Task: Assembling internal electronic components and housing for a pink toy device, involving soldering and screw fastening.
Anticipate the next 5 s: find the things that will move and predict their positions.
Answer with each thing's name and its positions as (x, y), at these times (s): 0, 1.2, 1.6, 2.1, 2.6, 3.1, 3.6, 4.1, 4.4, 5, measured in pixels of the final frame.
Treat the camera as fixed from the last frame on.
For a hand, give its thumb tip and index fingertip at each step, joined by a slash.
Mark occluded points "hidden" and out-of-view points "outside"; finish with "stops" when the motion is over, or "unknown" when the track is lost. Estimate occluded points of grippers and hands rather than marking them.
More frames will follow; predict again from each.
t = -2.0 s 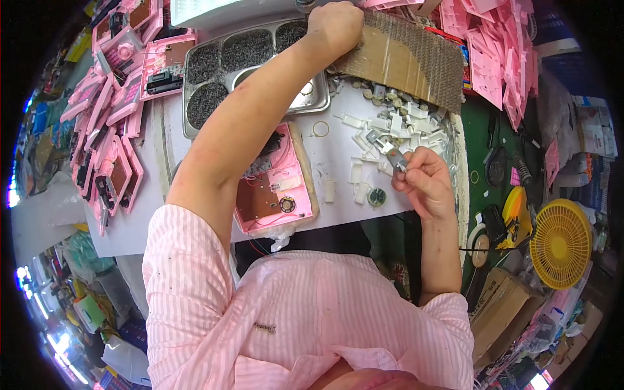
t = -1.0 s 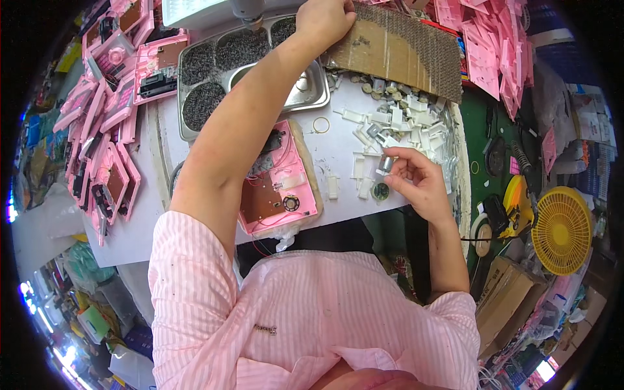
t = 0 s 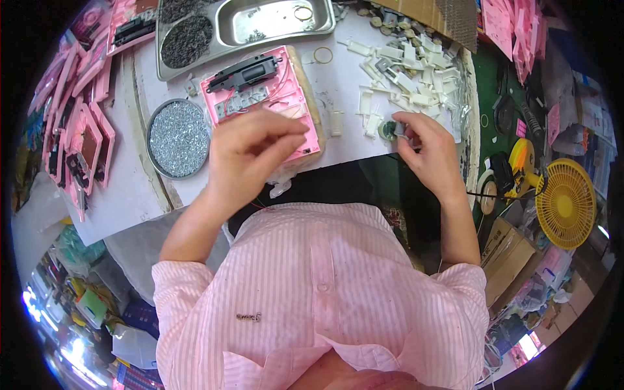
small silver motor: (400, 128) (327, 140) (313, 146) (302, 161) (298, 164) (300, 162) (348, 114) (294, 88) (292, 86) (284, 89)
left hand: (295, 141)/(297, 131) (306, 164)/(299, 139) (305, 165)/(293, 140) (297, 168)/(285, 161) (294, 171)/(285, 166) (287, 165)/(285, 156) (292, 94)/(279, 97) (247, 111)/(242, 106) (252, 102)/(246, 95) (248, 100)/(249, 87)
right hand: (404, 139)/(398, 117) (334, 160)/(330, 120) (321, 167)/(315, 128) (309, 170)/(302, 146) (307, 175)/(299, 160) (312, 167)/(303, 155) (350, 127)/(351, 103) (303, 97)/(299, 76) (297, 94)/(295, 76) (276, 97)/(272, 90)

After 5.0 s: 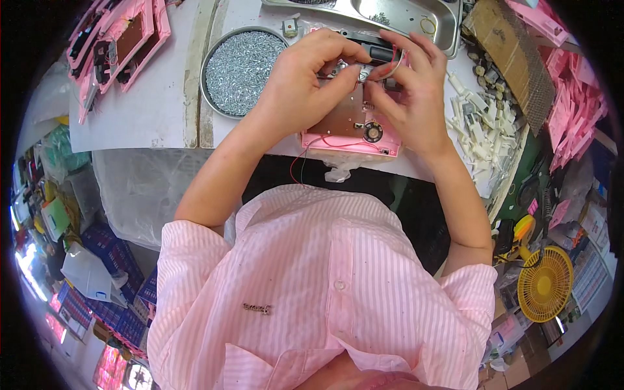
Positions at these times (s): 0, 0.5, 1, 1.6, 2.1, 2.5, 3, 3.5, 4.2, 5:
black-handled soldering iron: hidden hidden hidden hidden hidden (538, 257) (450, 159) (460, 128) (432, 85) (437, 156)
left hand: (355, 74)/(363, 62) (353, 86)/(354, 75) (347, 87)/(344, 76) (380, 104)/(394, 84) (356, 84)/(361, 79) (381, 88)/(381, 80) (385, 91)/(383, 82) (390, 97)/(391, 88) (386, 102)/(383, 96) (385, 92)/(385, 80)
right hand: (375, 85)/(377, 77) (385, 94)/(382, 82) (360, 86)/(360, 74) (400, 105)/(404, 97) (534, 203)/(535, 204) (539, 263)/(537, 259) (445, 166)/(461, 157) (444, 146)/(465, 123) (400, 107)/(432, 75) (425, 157)/(441, 147)

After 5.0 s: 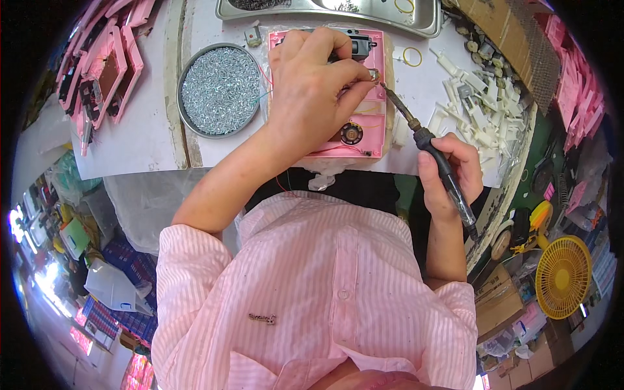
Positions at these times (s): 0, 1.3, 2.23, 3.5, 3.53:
black-handled soldering iron: (431, 151) (443, 145) (441, 143) (434, 137) (435, 137)
right hand: (417, 154)/(435, 140) (428, 148)/(447, 135) (426, 147)/(444, 133) (419, 140)/(437, 127) (421, 139)/(438, 127)

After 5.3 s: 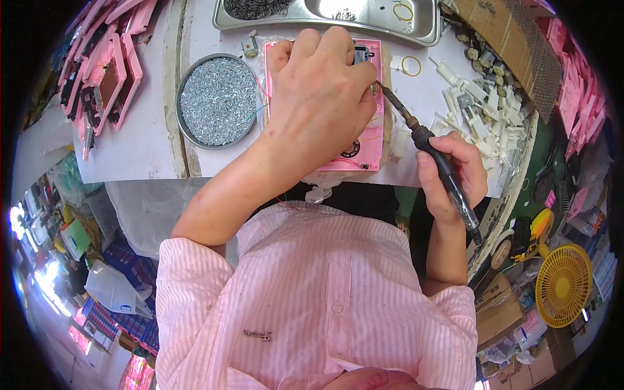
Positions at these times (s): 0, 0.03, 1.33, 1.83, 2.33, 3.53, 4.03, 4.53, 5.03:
black-handled soldering iron: (430, 149) (430, 149) (433, 152) (432, 152) (433, 159) (432, 158) (436, 158) (453, 157) (435, 135)
left hand: (366, 91)/(363, 84) (366, 91)/(363, 84) (364, 91)/(360, 85) (365, 94)/(358, 86) (360, 97)/(357, 84) (360, 95)/(358, 84) (362, 100)/(359, 84) (275, 103)/(273, 93) (279, 96)/(279, 85)
right hand: (415, 154)/(434, 139) (415, 154)/(433, 139) (418, 156)/(435, 143) (419, 158)/(436, 144) (418, 163)/(436, 151) (417, 164)/(435, 152) (421, 163)/(441, 151) (439, 162)/(460, 148) (421, 157)/(449, 129)

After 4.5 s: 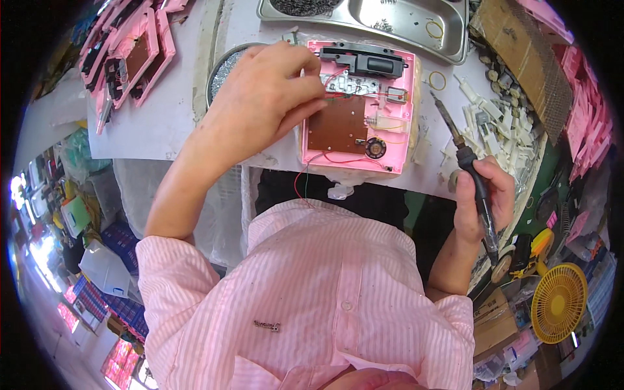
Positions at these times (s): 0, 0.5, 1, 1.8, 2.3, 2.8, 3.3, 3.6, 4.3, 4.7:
black-handled soldering iron: (470, 168) (457, 145) (415, 74) (422, 71) (416, 67) (415, 63) (457, 124) (444, 141) (434, 132) (436, 136)
thin red wire: (336, 97) (334, 93) (371, 92) (382, 90) (379, 87) (371, 79) (347, 93) (371, 78) stops
left hand: (312, 99)/(312, 88) (314, 93)/(318, 82) (360, 93)/(358, 88) (366, 96)/(368, 88) (368, 93)/(362, 87) (361, 90)/(359, 89) (362, 89)/(356, 80) (363, 82)/(356, 79) (362, 80)/(352, 80) (363, 81)/(351, 81)
right hand: (457, 171)/(477, 160) (443, 164)/(469, 141) (386, 106)/(414, 62) (391, 94)/(421, 57) (387, 94)/(413, 58) (381, 91)/(410, 53) (444, 134)/(467, 113) (436, 148)/(454, 132) (422, 138)/(439, 124) (424, 142)/(439, 130)

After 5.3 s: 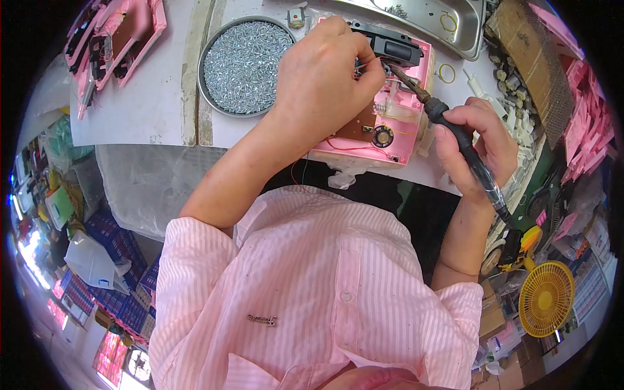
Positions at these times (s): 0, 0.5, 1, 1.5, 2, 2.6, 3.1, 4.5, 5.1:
black-handled soldering iron: (446, 121) (446, 118) (453, 124) (463, 129) (465, 130) (461, 129) (448, 118) (465, 129) (468, 132)
right hand: (437, 128)/(451, 112) (433, 125)/(451, 110) (441, 130)/(459, 118) (451, 135)/(470, 123) (455, 137)/(474, 125) (449, 135)/(468, 123) (438, 124)/(452, 111) (457, 136)/(474, 123) (461, 136)/(478, 125)

